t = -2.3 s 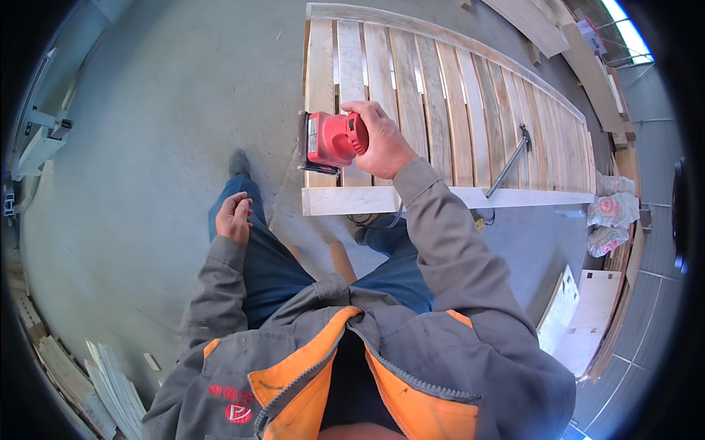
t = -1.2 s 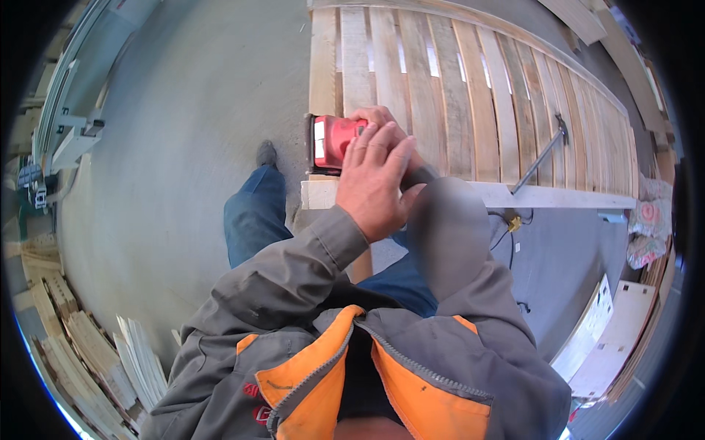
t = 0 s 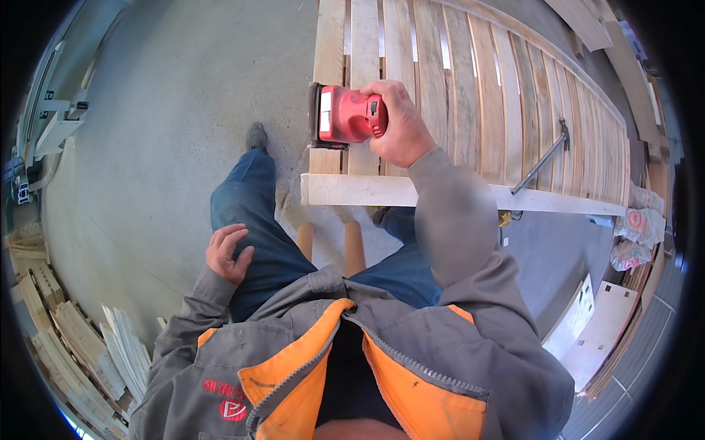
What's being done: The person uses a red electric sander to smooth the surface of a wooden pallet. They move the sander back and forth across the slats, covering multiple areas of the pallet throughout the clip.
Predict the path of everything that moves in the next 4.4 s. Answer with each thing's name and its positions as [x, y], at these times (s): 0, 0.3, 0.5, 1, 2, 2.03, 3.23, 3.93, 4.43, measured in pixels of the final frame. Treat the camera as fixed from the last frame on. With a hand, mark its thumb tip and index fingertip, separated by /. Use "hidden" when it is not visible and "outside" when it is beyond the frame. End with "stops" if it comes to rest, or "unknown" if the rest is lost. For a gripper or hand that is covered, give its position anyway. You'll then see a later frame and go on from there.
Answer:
red electric sander: [346, 115] [345, 121] [345, 132] [344, 141] [343, 131] [343, 124] [348, 26] outside outside
right hand: [373, 129]/[365, 91] [374, 132]/[365, 95] [375, 143]/[363, 107] [369, 155]/[361, 118] [368, 139]/[359, 105] [368, 135]/[359, 101] [371, 38]/[365, 4] [374, 2]/outside [373, 1]/outside

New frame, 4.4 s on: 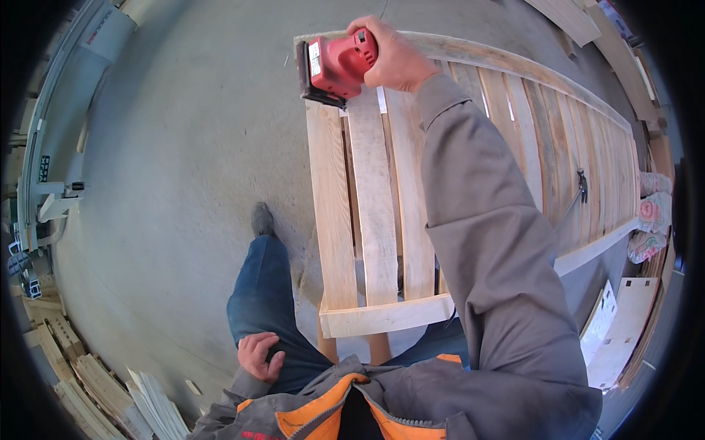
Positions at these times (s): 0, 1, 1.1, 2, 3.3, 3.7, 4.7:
red electric sander: [335, 66] [339, 101] [342, 110] [357, 247] [279, 364] [258, 369] [284, 282]
left hand: [282, 354]/[275, 340] [281, 352]/[273, 338] [281, 352]/[274, 338] [279, 347]/[272, 335] [298, 397]/[260, 353] [278, 388]/[228, 350] [272, 308]/[238, 269]
right hand: [368, 74]/[350, 33] [371, 111]/[355, 69] [372, 122]/[358, 80] [386, 252]/[376, 218] [282, 374]/[302, 361] [272, 395]/[262, 388] [398, 373]/[389, 369]

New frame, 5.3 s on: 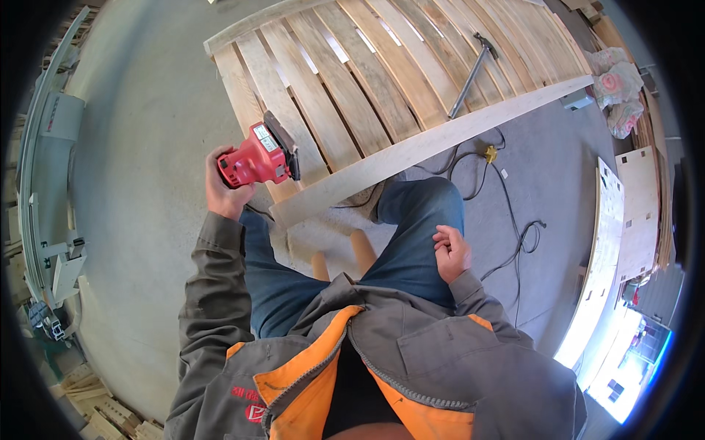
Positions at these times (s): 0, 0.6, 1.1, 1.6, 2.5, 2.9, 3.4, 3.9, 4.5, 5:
red electric sander: [259, 157] [271, 168] [266, 173] [263, 175] [252, 139] [246, 125] [239, 108] [233, 91] [225, 74] [219, 59]
left hand: [248, 183]/[231, 146] [257, 190]/[244, 158] [259, 194]/[243, 165] [256, 195]/[239, 165] [245, 159]/[228, 132] [240, 145]/[224, 118] [232, 128]/[217, 102] [226, 111]/[211, 85] [217, 93]/[206, 69] [211, 78]/[202, 55]

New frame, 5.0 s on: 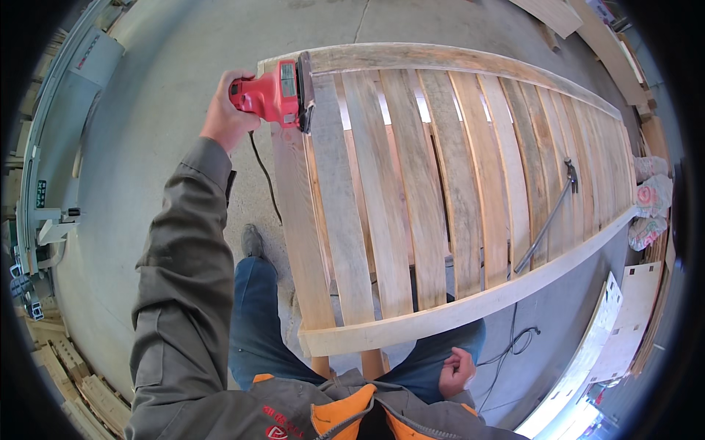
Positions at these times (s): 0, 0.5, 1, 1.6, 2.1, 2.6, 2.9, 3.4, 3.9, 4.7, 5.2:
red electric sander: [274, 93] [274, 92] [276, 121] [288, 187] [298, 241] [306, 270] [309, 286] [307, 279] [290, 214] [339, 265] [357, 275]
left hand: [257, 118]/[252, 78] [258, 114]/[253, 75] [260, 145]/[251, 105] [275, 209]/[260, 172] [289, 261]/[273, 229] [293, 287]/[279, 258] [297, 300]/[280, 274] [295, 295]/[278, 269] [276, 234]/[259, 201] [316, 284]/[307, 256] [331, 292]/[331, 268]

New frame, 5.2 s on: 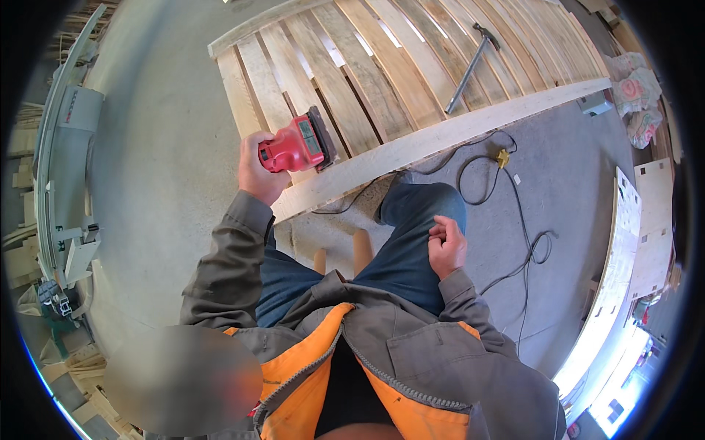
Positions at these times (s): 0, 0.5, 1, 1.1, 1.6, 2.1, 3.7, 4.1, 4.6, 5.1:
red electric sander: [296, 145] [299, 146] [298, 144] [297, 141] [291, 127] [285, 109] [290, 116] [282, 97] [273, 74] [261, 54]
left hand: [283, 168]/[270, 138] [284, 170]/[273, 138] [285, 164]/[273, 134] [284, 161]/[272, 131] [278, 148]/[266, 118] [272, 128]/[260, 99] [278, 134]/[266, 107] [269, 114]/[257, 87] [260, 90]/[249, 65] [251, 68]/[241, 46]

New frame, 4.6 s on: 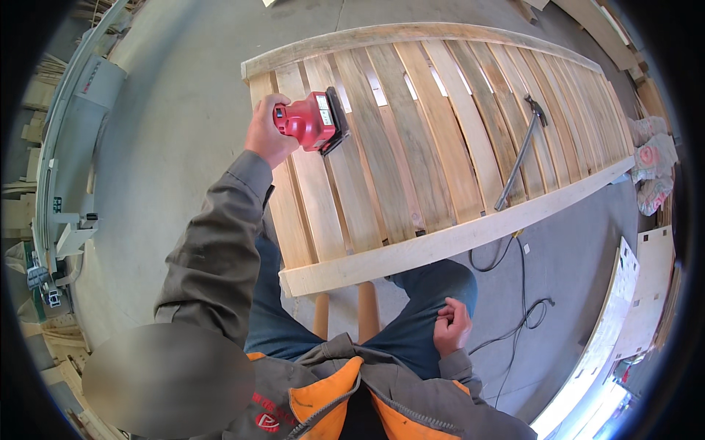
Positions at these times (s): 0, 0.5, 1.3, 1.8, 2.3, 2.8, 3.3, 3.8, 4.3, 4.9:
red electric sander: [311, 121] [299, 91] [295, 69] [301, 86] [311, 122] [323, 170] [334, 198] [325, 196] [170, 233] [318, 295]
left hand: [293, 136]/[285, 104] [286, 106]/[279, 76] [280, 78]/[274, 52] [284, 99]/[279, 70] [293, 137]/[286, 105] [306, 186]/[298, 153] [318, 213]/[308, 182] [313, 214]/[295, 184] [173, 263]/[144, 239] [319, 317]/[278, 290]
right hand: [446, 315]/[447, 300] [445, 314]/[447, 299] [447, 315]/[447, 298] [446, 312]/[446, 296] [446, 309]/[447, 294] [445, 306]/[447, 292] [446, 304]/[448, 290] [444, 302]/[447, 289] [435, 303]/[443, 284] [315, 379]/[332, 338]

